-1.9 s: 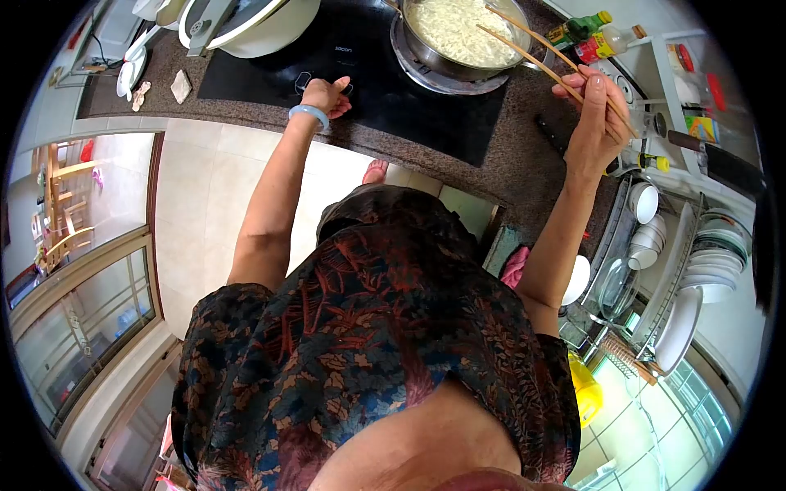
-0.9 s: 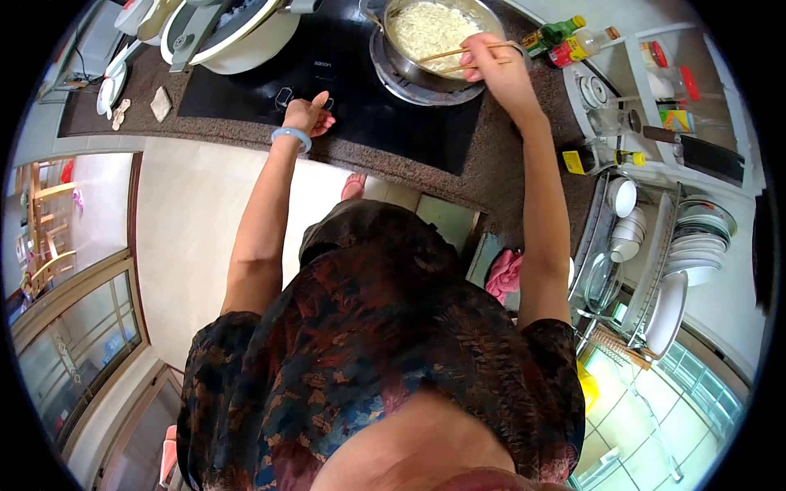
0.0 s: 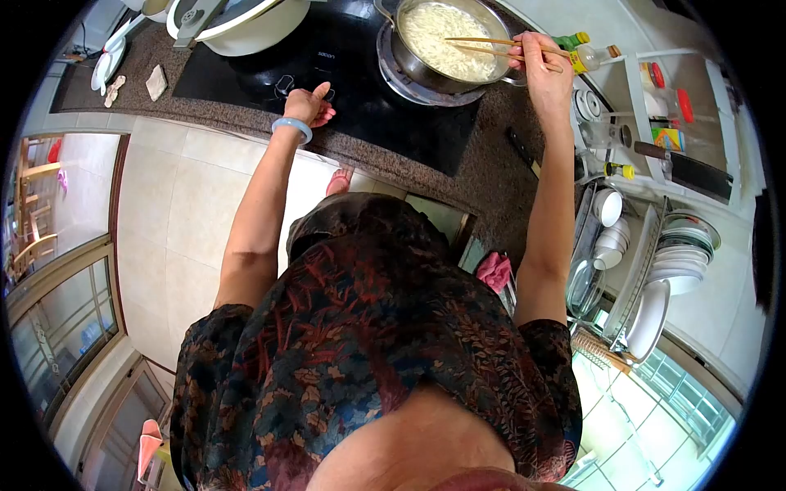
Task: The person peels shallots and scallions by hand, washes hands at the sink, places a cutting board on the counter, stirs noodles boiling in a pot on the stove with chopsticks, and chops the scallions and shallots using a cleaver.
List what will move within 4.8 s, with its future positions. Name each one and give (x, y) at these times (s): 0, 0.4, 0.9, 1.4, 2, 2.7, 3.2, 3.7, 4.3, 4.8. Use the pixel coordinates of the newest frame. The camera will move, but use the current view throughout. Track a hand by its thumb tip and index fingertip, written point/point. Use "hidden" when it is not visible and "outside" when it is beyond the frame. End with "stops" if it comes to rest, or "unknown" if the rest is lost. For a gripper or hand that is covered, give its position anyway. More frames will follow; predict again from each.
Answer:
pair of wooden chopsticks: (506, 48) (517, 58) (524, 57) (506, 49) (492, 41) (489, 50) (480, 17) (516, 33) (478, 45) (484, 36)
left hand: (330, 82)/(328, 105) (330, 81)/(327, 106) (333, 98)/(332, 77) (338, 92)/(325, 90) (337, 87)/(319, 88) (312, 134)/(307, 125) (318, 134)/(318, 124) (323, 133)/(324, 121) (329, 124)/(331, 113) (337, 124)/(340, 112)
right hand: (526, 37)/(514, 40) (539, 49)/(526, 49) (540, 49)/(529, 49) (508, 39)/(503, 43) (508, 29)/(498, 33) (503, 40)/(492, 51) (489, 11)/(480, 14) (518, 29)/(519, 33) (491, 37)/(481, 45) (481, 38)/(474, 37)

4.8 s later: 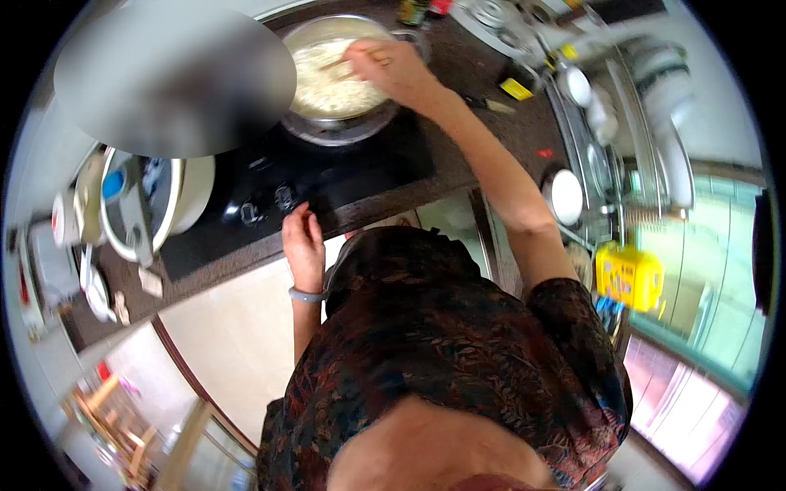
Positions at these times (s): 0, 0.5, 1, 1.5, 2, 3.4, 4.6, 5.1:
pair of wooden chopsticks: (354, 64) (503, 123) (574, 199) (567, 225) (577, 269) stops
left hand: (312, 217)/(306, 207) (375, 210)/(379, 196) (423, 239)/(427, 225) (476, 261)/(480, 248) (533, 312)/(536, 311) (526, 458)/(534, 461) (552, 353)/(569, 346) (659, 167)/(662, 144)
right hand: (353, 58)/(348, 61) (505, 127)/(503, 116) (555, 221)/(563, 212) (549, 244)/(559, 234) (518, 407)/(519, 403) outside (559, 385)/(560, 377) (635, 294)/(640, 275)

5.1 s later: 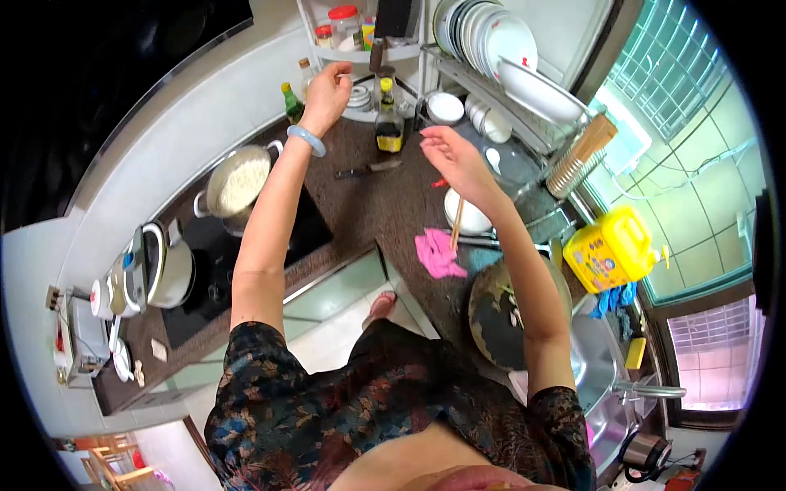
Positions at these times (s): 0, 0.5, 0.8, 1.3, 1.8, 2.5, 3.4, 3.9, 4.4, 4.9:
dark steel cleaver: (393, 22) (392, 9) (398, 11) (400, 8) outside (590, 279) (506, 261) (501, 250) (492, 238) (487, 230)
bunch of scallions and shallots: (489, 263) (489, 263) (489, 263) (489, 263) (489, 263) (489, 263) (479, 250) (481, 254) (471, 246) (471, 245)
left hand: (346, 73)/(349, 63) outside outside outside outside (470, 87)/(472, 83) (479, 249)/(490, 243) (478, 263)/(492, 245) (479, 249)/(481, 240) (483, 241)/(478, 235)
right hand: (427, 149)/(424, 136) (374, 53)/(388, 47) (377, 50)/(391, 51) (390, 53)/(404, 57) (407, 34)/(421, 38) (583, 282)/(577, 297) (476, 313)/(489, 307) (471, 299)/(482, 296) (466, 298)/(480, 290) (458, 294)/(477, 278)

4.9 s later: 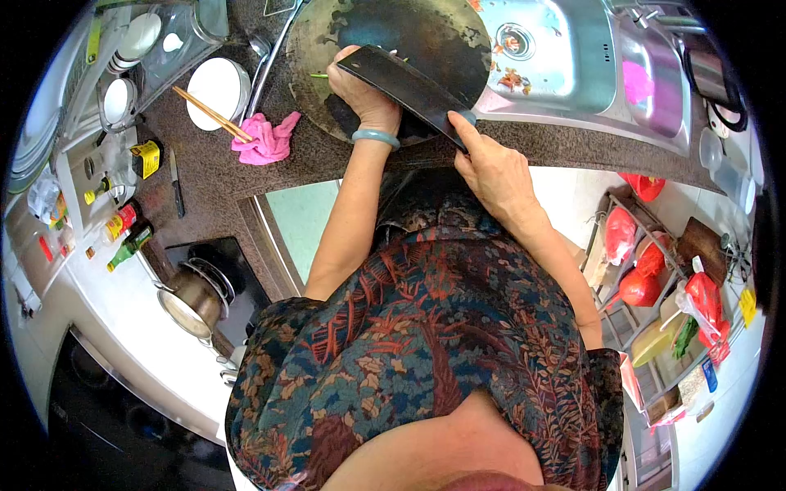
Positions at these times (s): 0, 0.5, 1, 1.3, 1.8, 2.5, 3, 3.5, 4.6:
dark steel cleaver: (403, 88) (394, 74) (394, 73) (404, 84) (398, 80) (412, 91) (413, 67) (409, 91) (414, 75)
bunch of scallions and shallots: (384, 68) (381, 64) (378, 60) (392, 56) (396, 55) (401, 59) (403, 68) (398, 63) (390, 67)
left hand: (389, 51)/(374, 53) (389, 55)/(369, 51) (396, 59)/(371, 49) (400, 58)/(378, 53) (401, 61)/(376, 51) (397, 62)/(374, 54) (386, 58)/(373, 52) (381, 67)/(367, 64) (381, 69)/(367, 62)
right hand: (460, 156)/(455, 114) (454, 137)/(449, 95) (455, 134)/(451, 95) (466, 149)/(460, 109) (463, 139)/(454, 101) (475, 149)/(469, 118) (467, 119)/(461, 97) (469, 147)/(463, 117) (481, 141)/(471, 111)

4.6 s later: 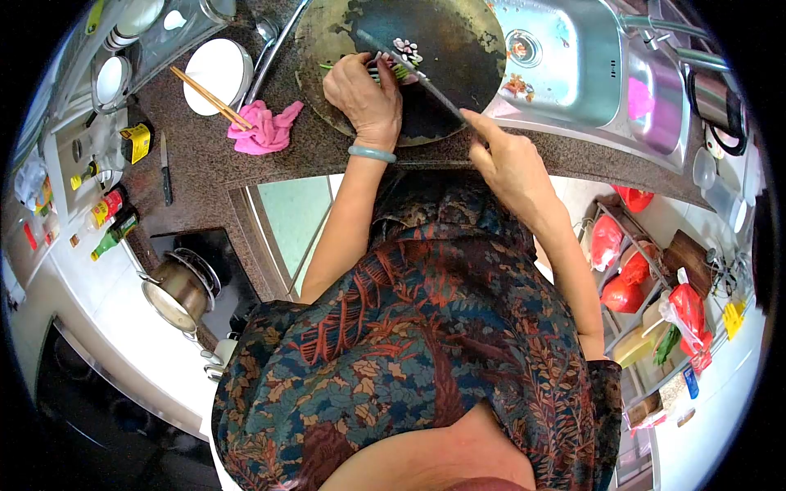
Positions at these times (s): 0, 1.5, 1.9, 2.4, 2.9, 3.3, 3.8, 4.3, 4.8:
dark steel cleaver: (415, 74) (398, 83) (391, 81) (411, 95) (424, 69) (411, 88) (427, 84) (400, 80) (430, 77)
left hand: (382, 64)/(368, 56) (394, 69)/(376, 57) (393, 71)/(375, 59) (390, 70)/(376, 62) (379, 67)/(372, 57) (386, 85)/(367, 62) (380, 70)/(372, 55) (386, 73)/(376, 66) (405, 87)/(384, 65)
right hand: (479, 146)/(471, 114) (456, 148)/(455, 110) (448, 146)/(447, 113) (465, 161)/(462, 130) (474, 132)/(464, 110) (471, 155)/(464, 128) (476, 150)/(469, 123) (456, 140)/(453, 118) (477, 137)/(470, 117)

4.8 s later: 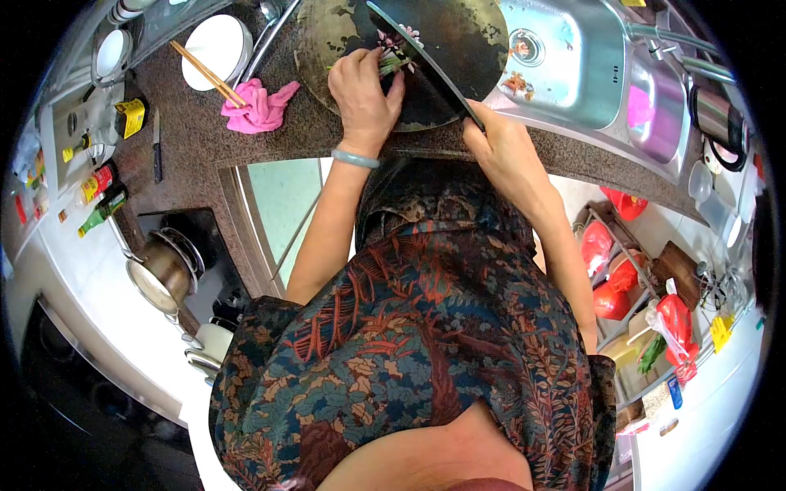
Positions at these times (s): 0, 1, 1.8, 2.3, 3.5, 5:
dark steel cleaver: (425, 61) (400, 72) (397, 77) (419, 86) (403, 94) (407, 98)
left hand: (400, 73)/(380, 48) (388, 71)/(384, 62) (383, 73)/(379, 63) (378, 80)/(367, 66) (375, 88)/(373, 72) (372, 87)/(368, 79)
right hand: (470, 124)/(463, 105) (450, 125)/(447, 103) (451, 136)/(449, 112) (472, 150)/(467, 128) (464, 154)/(467, 127) (475, 154)/(470, 128)

